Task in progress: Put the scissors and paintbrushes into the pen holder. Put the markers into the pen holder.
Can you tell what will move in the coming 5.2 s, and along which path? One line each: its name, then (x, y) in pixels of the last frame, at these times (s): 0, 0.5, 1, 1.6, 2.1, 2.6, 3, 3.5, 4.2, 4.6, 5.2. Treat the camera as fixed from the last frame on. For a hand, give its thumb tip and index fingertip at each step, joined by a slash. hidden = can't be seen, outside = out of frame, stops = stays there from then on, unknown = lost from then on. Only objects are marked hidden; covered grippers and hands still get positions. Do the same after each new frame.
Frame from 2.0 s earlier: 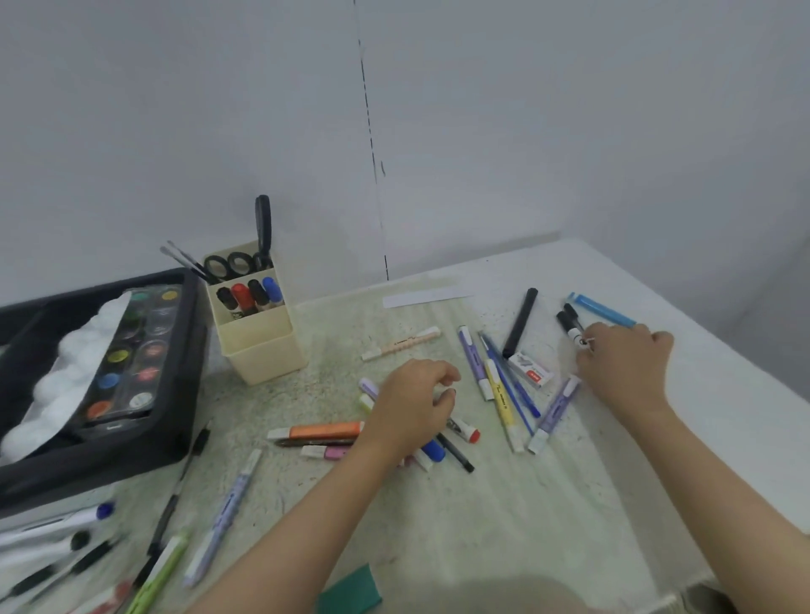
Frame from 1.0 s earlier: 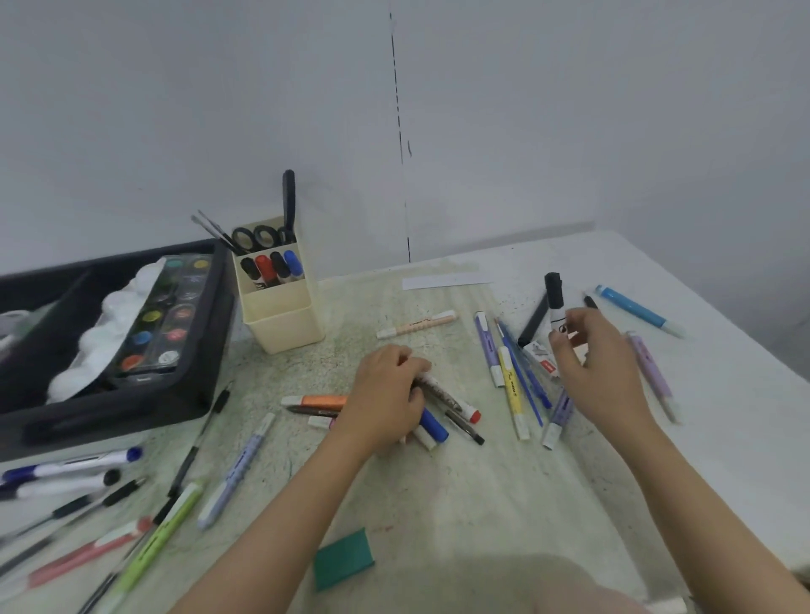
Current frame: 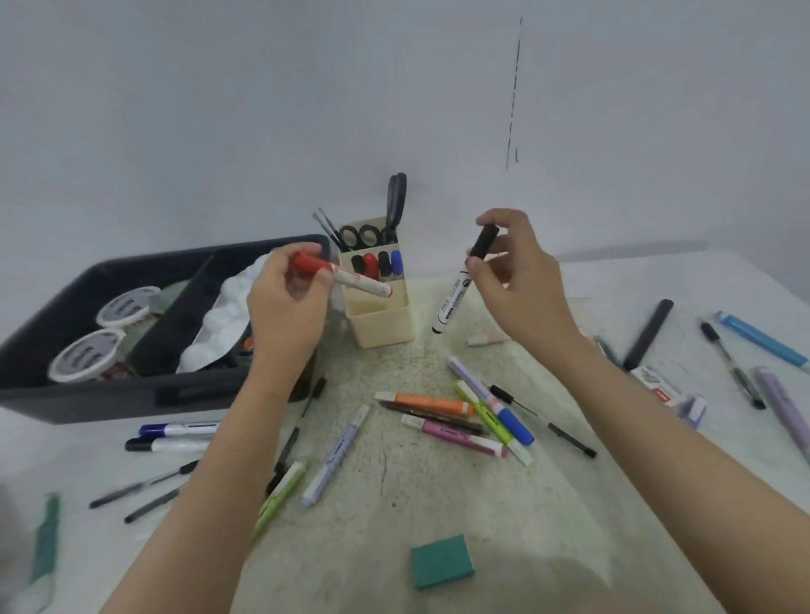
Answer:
black-capped marker with printed label: (463, 280) (383, 212) (393, 243) (395, 247) hidden hidden hidden hidden hidden hidden hidden
red-capped white marker: (342, 275) (318, 241) (328, 236) (355, 221) (371, 226) (387, 242) (386, 234) (386, 247) stops
left hand: (323, 268)/(320, 245) (314, 244)/(313, 213) (318, 232)/(314, 194) (353, 219)/(354, 197) (369, 233)/(376, 208) (373, 247)/(386, 245) (375, 257)/(379, 241) (367, 253)/(375, 235) (303, 339)/(321, 323) (287, 466)/(301, 447) (207, 464)/(222, 443)
right hand: (473, 256)/(479, 220) (395, 204)/(387, 182) (401, 236)/(382, 217) (418, 256)/(396, 226) (394, 260)/(385, 251) (382, 245)/(378, 239) (386, 226)/(383, 220) (389, 254)/(383, 231) (402, 308)/(392, 271) (426, 415)/(413, 411) (357, 435)/(344, 419)

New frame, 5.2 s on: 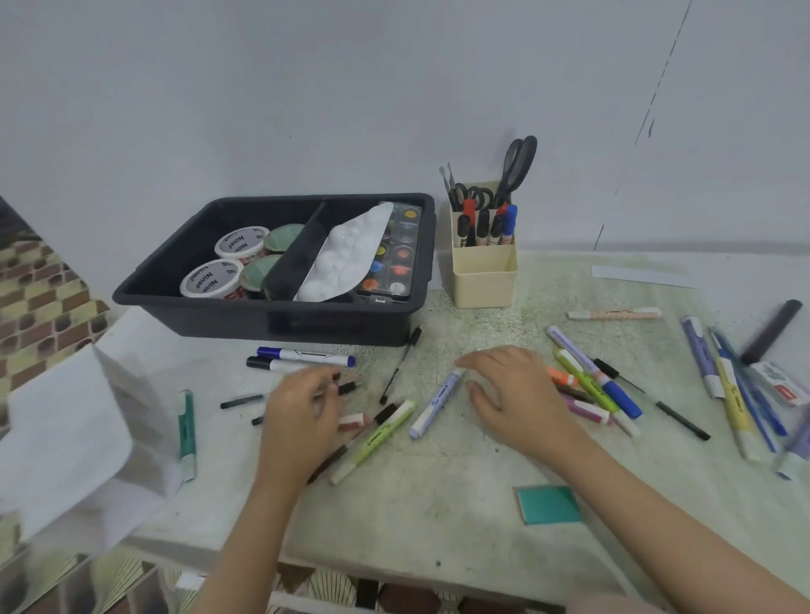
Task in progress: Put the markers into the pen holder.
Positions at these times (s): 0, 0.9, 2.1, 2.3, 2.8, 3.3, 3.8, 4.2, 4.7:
black-capped plain white marker: (278, 365) (312, 366) (409, 195) (434, 163) (448, 174) (442, 168) (447, 168) (462, 194) hidden
dark-blue-capped white marker: (306, 356) (327, 380) (508, 252) (527, 188) (501, 181) (496, 206) stops
left hand: (330, 385)/(344, 369) (286, 371)/(287, 354) (394, 191)/(392, 167) (419, 161)/(415, 138) (446, 171)/(444, 150) (440, 160)/(434, 142) (441, 164)/(438, 143) (465, 199)/(471, 175) (484, 218)/(486, 180)
right hand: (472, 380)/(456, 365) (382, 357)/(373, 355) (500, 243)/(502, 263) (526, 191)/(562, 130) (499, 178)/(495, 146) (487, 196)/(477, 185) (497, 203)/(472, 202) (503, 210)/(475, 191) (512, 221)/(494, 191)

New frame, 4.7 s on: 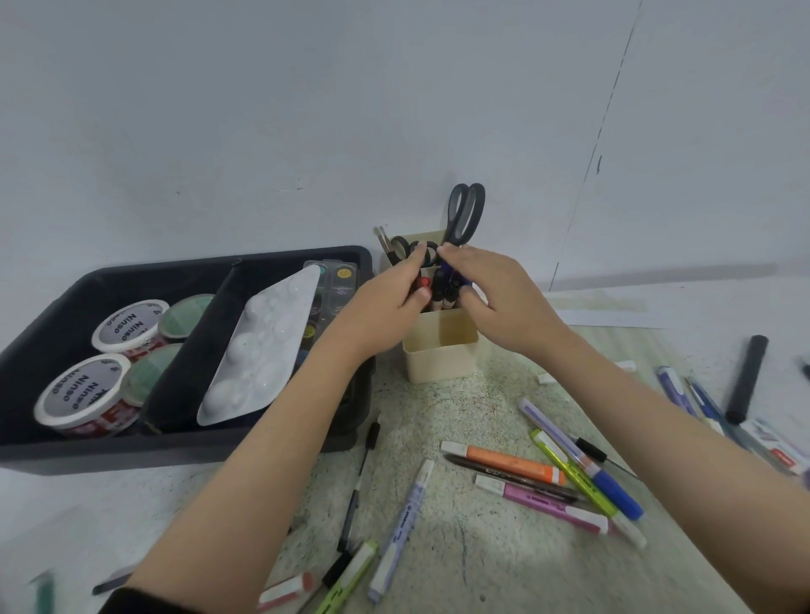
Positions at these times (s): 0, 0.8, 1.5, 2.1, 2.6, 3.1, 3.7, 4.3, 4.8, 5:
dark-blue-capped white marker: (444, 271) (442, 264) (434, 269) (434, 269) (422, 256) (427, 268) (428, 268) (428, 268) (422, 271) (429, 269)
left hand: (431, 287)/(427, 238) (436, 289)/(447, 240) (425, 297)/(430, 251) (412, 294)/(417, 264) (433, 307)/(423, 254) (433, 295)/(435, 263) (424, 306)/(423, 253) (413, 298)/(416, 277) (432, 300)/(434, 264) (430, 297)/(441, 259)
right hand: (463, 289)/(438, 251) (457, 288)/(450, 239) (471, 290)/(468, 243) (460, 275)/(450, 250) (441, 293)/(438, 263) (446, 285)/(438, 264) (462, 288)/(456, 253) (456, 292)/(452, 245) (452, 291)/(441, 261) (454, 292)/(450, 265)

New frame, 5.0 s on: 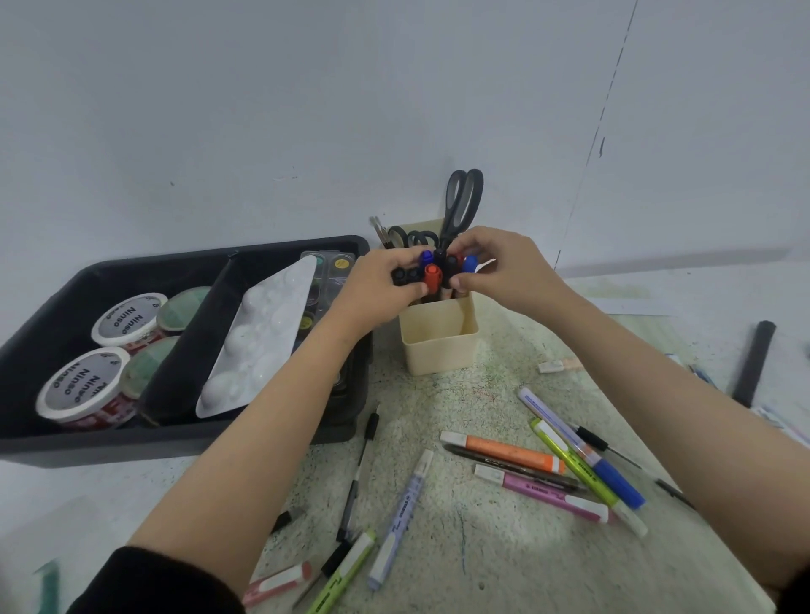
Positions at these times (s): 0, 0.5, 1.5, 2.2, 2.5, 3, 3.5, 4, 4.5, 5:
blue-capped lavender marker: (580, 446) (580, 446) (572, 439) (562, 357) (454, 222) (412, 264) (410, 265) (399, 266) stops
orange highlighter: (504, 452) (504, 452) (504, 452) (504, 452) (504, 452) (504, 452) (504, 452) (504, 452) (557, 460) (560, 479)
magenta highlighter: (542, 492) (542, 492) (542, 492) (542, 492) (542, 492) (542, 492) (542, 492) (542, 492) (561, 483) (547, 479)
dark brown pen: (514, 467) (514, 467) (514, 467) (514, 467) (514, 467) (514, 467) (514, 467) (514, 467) (540, 463) (528, 466)
yellow highlighter: (729, 455) (729, 455) (729, 455) (729, 455) (729, 455) (729, 455) (729, 455) (729, 455) (729, 455) (701, 473)
left hand: (428, 287)/(439, 248) (421, 294)/(426, 240) (470, 513)/(479, 480) (432, 508)/(437, 460) (431, 511)/(431, 472) (420, 493)/(424, 458) (418, 496)/(423, 462) (487, 493)/(494, 462) (574, 498)/(563, 458) (573, 510)/(574, 461)
right hand: (452, 281)/(448, 253) (464, 288)/(445, 253) (619, 495)/(601, 471) (616, 306)/(619, 297) (510, 164)/(509, 157) (407, 236)/(412, 234) (421, 297)/(420, 249) (610, 486)/(585, 447) (746, 555)/(715, 523) (782, 544)/(744, 498)

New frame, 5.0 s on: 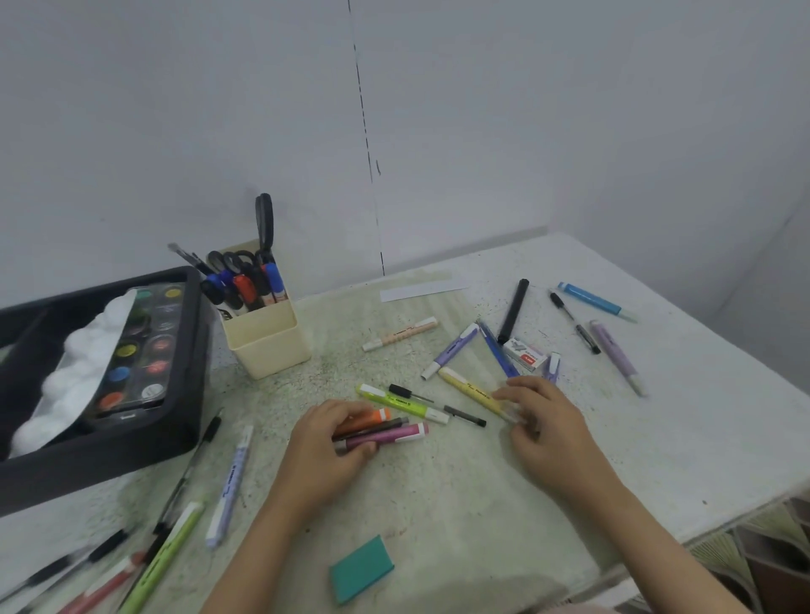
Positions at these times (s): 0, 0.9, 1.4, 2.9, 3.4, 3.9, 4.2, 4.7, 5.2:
thin blue paintbrush: (495, 352) (458, 352) (388, 346) hidden hidden hidden hidden hidden hidden
thick all-black marker: (513, 311) (513, 311) (513, 311) (513, 311) (515, 293) (453, 288) (320, 323) (252, 297) (231, 233)
orange highlighter: (361, 422) (325, 421) stops
left hand: (377, 444)/(376, 407) (412, 407)/(416, 390) (379, 412)/(380, 402) (271, 373)/(239, 329) (325, 412)/(336, 380) (321, 402)/(327, 379) (321, 375)/(310, 355) (259, 350)/(254, 332) (272, 372)/(247, 327)
right hand: (516, 423)/(488, 398) (460, 358)/(461, 381) (401, 330)/(397, 319) (251, 255)/(233, 240) (494, 315)/(494, 313) (455, 301)/(459, 274) (325, 346)/(332, 281) (248, 260)/(227, 230) (237, 215)/(226, 196)

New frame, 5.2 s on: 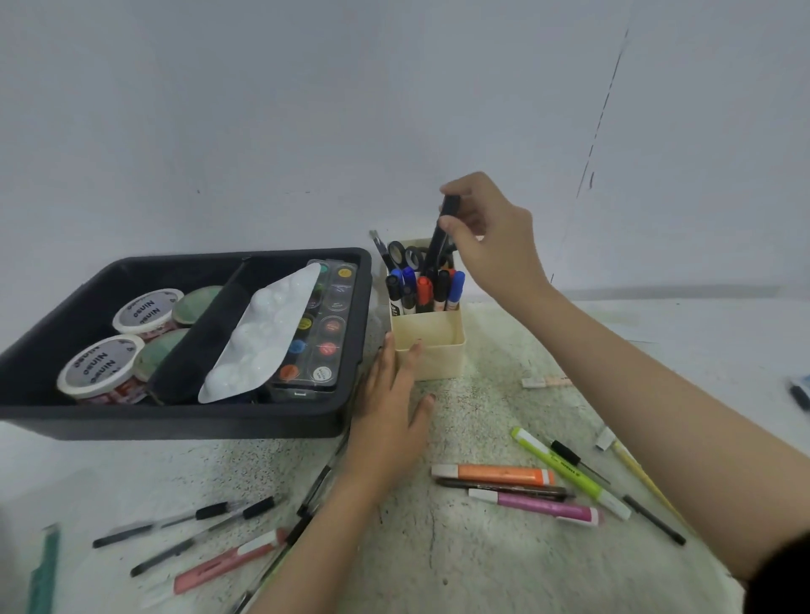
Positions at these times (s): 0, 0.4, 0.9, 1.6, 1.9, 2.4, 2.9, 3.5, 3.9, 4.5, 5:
thick all-black marker: (439, 237) (429, 259) (422, 263) stops
orange highlighter: (494, 473) (494, 473) (494, 473) (491, 470) (487, 475) (452, 490) (437, 489) (432, 489) (449, 474) (462, 463) hidden
magenta highlighter: (534, 505) (534, 505) (534, 505) (534, 505) (536, 513) (545, 536) stops
dark brown pen: (504, 487) (504, 487) (504, 487) (504, 487) (504, 487) (504, 487) (504, 487) (504, 487) (483, 481) (481, 458) (493, 415)
black-capped clear ballpoint pen: (618, 492) (618, 492) (618, 492) (618, 492) (618, 492) (618, 492) (618, 492) (618, 492) (607, 491) (647, 475) (631, 513)
teal rectangular eraser: outside outside outside outside outside outside outside (530, 596) stops
left hand: (433, 389)/(419, 335) (428, 389)/(417, 335) (427, 391)/(417, 335) (450, 474)/(460, 447) (453, 510)/(461, 488) (427, 529)/(429, 520) (405, 542)/(412, 519) (402, 533)/(406, 506) (434, 514)/(442, 495) (457, 486)/(460, 478) (471, 464)/(483, 451)
right hand: (450, 218)/(445, 195) (432, 249)/(422, 229) (428, 283)/(421, 251) (555, 480)/(538, 460) (576, 540)/(567, 519) (585, 572)/(577, 554) outside outside/(540, 569) (639, 528)/(620, 504) (672, 494)/(659, 488) (629, 476)/(623, 469)

